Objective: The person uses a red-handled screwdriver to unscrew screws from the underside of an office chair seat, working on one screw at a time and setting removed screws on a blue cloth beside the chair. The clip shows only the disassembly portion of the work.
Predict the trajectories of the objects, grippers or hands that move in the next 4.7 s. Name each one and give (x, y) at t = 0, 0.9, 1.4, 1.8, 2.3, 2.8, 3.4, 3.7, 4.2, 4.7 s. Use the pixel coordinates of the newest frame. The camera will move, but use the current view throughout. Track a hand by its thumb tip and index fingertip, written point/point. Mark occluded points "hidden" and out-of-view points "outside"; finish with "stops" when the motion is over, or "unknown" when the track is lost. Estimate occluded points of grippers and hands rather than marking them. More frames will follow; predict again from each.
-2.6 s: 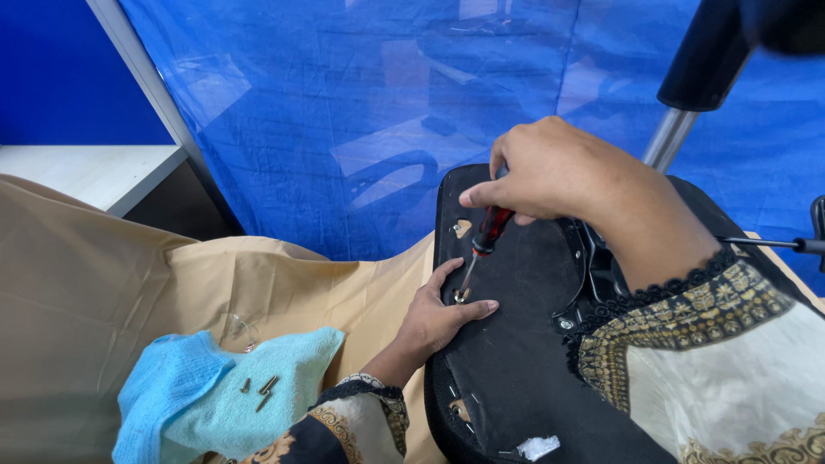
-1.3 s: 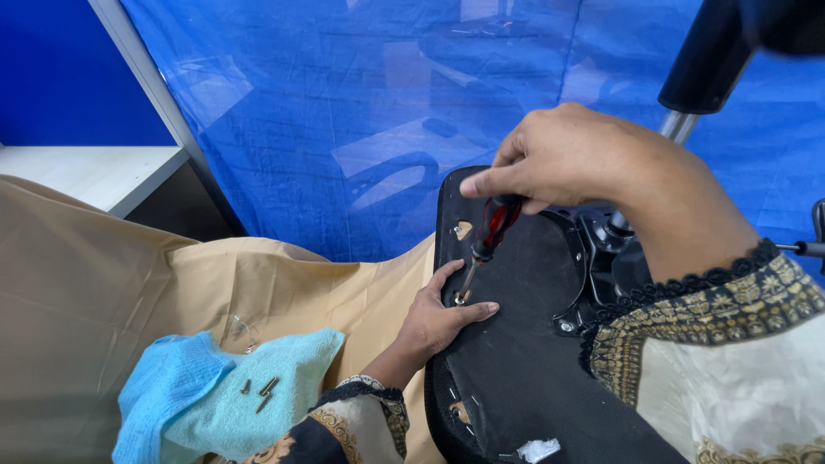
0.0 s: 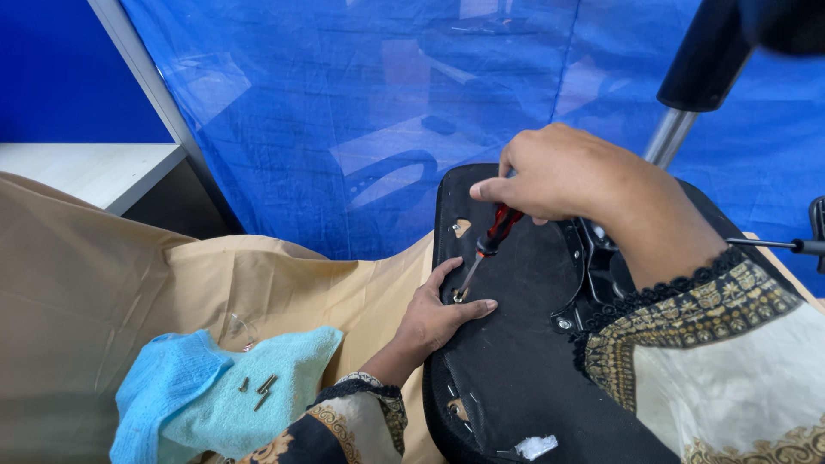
right hand: (482, 195)/(521, 204) (494, 214)/(482, 172) (473, 198)/(509, 175) (507, 219)/(507, 194) (499, 219)/(493, 173) (497, 198)/(543, 213) (488, 186)/(538, 204) (515, 210)/(499, 173) (498, 191)/(543, 194) (507, 199)/(500, 169)

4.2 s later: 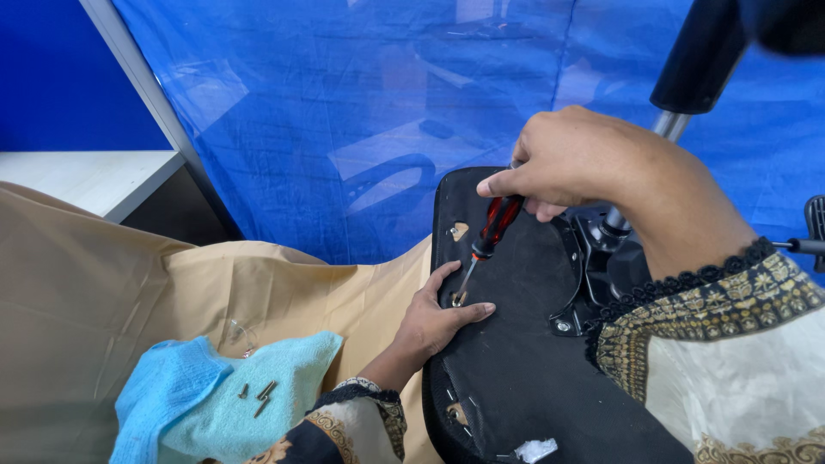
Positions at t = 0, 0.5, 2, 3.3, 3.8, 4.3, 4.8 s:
red and black screwdriver: (495, 228) (493, 224) (480, 225) (472, 230) (475, 228) (463, 231) (471, 223)
right hand: (496, 193)/(542, 195) (505, 201)/(498, 171) (468, 176)/(501, 180) (482, 164)/(461, 182) (461, 151)/(472, 163) (433, 152)/(440, 171) (437, 169)/(461, 171)

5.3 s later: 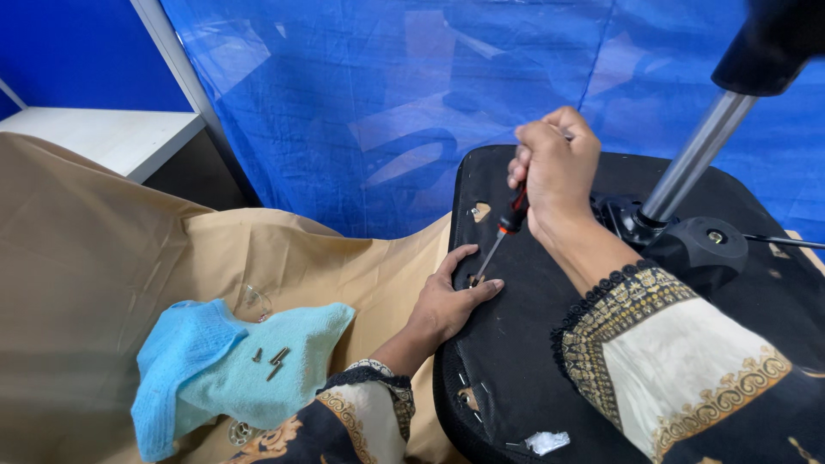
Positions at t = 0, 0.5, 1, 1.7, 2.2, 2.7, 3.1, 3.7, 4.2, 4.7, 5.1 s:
red and black screwdriver: (516, 210) (488, 206) (473, 210) (481, 215) (475, 214) (509, 221) (500, 195) (459, 246) (446, 245) (454, 266) (452, 272)
silver screw: (473, 281) (477, 282) (470, 279) (472, 282) (472, 280) (472, 285) (486, 296) (517, 319) stops
long silver screw: (278, 356) (278, 356) (278, 356) (278, 356) (278, 356) (278, 356) (278, 356) (278, 356) (278, 356) (494, 285) (498, 289)
left hand: (502, 287)/(477, 252) (500, 285)/(478, 252) (497, 287)/(471, 253) (499, 289)/(475, 255) (500, 288)/(473, 254) (498, 291)/(475, 256) (478, 258)/(471, 234) (431, 274)/(422, 281) (446, 266)/(434, 265) (461, 300)/(442, 291) (459, 306)/(443, 297)
right hand: (521, 125)/(535, 133) (492, 135)/(474, 157) (448, 141)/(438, 159) (459, 132)/(464, 158) (443, 146)/(466, 182) (507, 139)/(513, 159) (465, 129)/(489, 161) (455, 217)/(463, 233) (492, 244)/(487, 243) (497, 283)/(495, 275) (499, 283)/(497, 276)

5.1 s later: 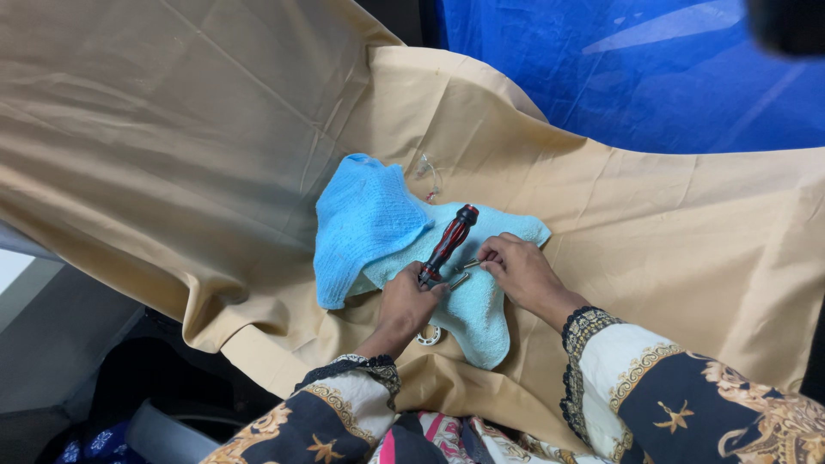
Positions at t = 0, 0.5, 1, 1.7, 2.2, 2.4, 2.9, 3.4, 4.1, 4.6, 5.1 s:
red and black screwdriver: (438, 255) (428, 251) (422, 239) (420, 251) (427, 264) (427, 267) (429, 278) stops
long silver screw: (474, 264) (476, 222) (487, 207) (460, 330) (467, 336) (470, 342) (467, 354) stops
left hand: (445, 288)/(430, 280) (439, 282)/(428, 279) (445, 260)/(433, 260) (467, 258)/(443, 278) (471, 272)/(435, 284) (469, 275)/(437, 289) (470, 284)/(439, 300) (469, 289)/(441, 306) (469, 289)/(439, 303) (469, 289)/(441, 304) (469, 291)/(450, 305)
right hand: (485, 264)/(483, 257) (479, 231)/(481, 232) (496, 195)/(485, 192) (463, 318)/(454, 303) (460, 339)/(466, 324) (462, 348)/(453, 336) (455, 361)/(462, 351) (456, 360)/(463, 354) (458, 361)/(459, 355) (462, 359)/(452, 350) (464, 361)/(447, 348)

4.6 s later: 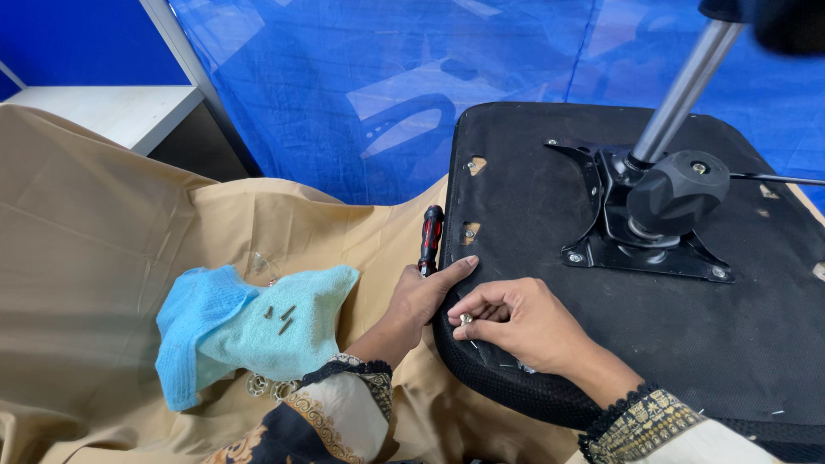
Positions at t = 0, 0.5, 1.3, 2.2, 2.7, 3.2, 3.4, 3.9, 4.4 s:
red and black screwdriver: (429, 253) (430, 252) (429, 253) (430, 253) (429, 254) (429, 236) (472, 220) (587, 166) (520, 192)
left hand: (470, 259)/(442, 277) (471, 260)/(452, 277) (470, 260)/(451, 278) (471, 261)/(450, 281) (470, 261)/(447, 280) (469, 267)/(428, 264) (490, 248)/(457, 221) (498, 335)/(487, 259) (478, 337)/(479, 326)
right hand: (462, 328)/(452, 319) (464, 330)/(447, 317) (462, 329)/(457, 323) (472, 335)/(452, 315) (465, 334)/(448, 315) (495, 252)/(474, 246) (520, 223)/(487, 221) (595, 152)/(584, 154) (510, 196)/(524, 169)

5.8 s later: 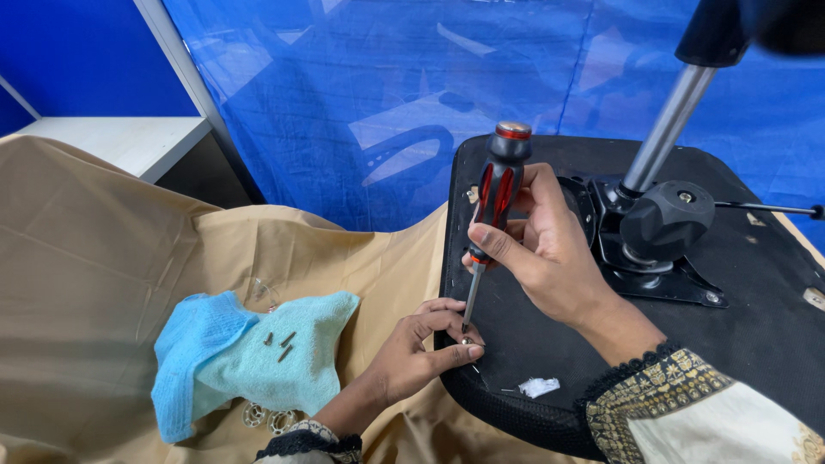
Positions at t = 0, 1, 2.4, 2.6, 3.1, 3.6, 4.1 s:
red and black screwdriver: (490, 219) (478, 237) (469, 249) (467, 245) (473, 246) (453, 249) (477, 253)
left hand: (480, 353)/(468, 353) (478, 354)/(475, 351) (481, 355)/(497, 325) stops
right hand: (477, 227)/(493, 188) (451, 254)/(485, 184) (483, 160)/(448, 135) (457, 159)/(445, 147) (440, 163)/(451, 148) (437, 160)/(416, 152) (454, 162)/(471, 154)

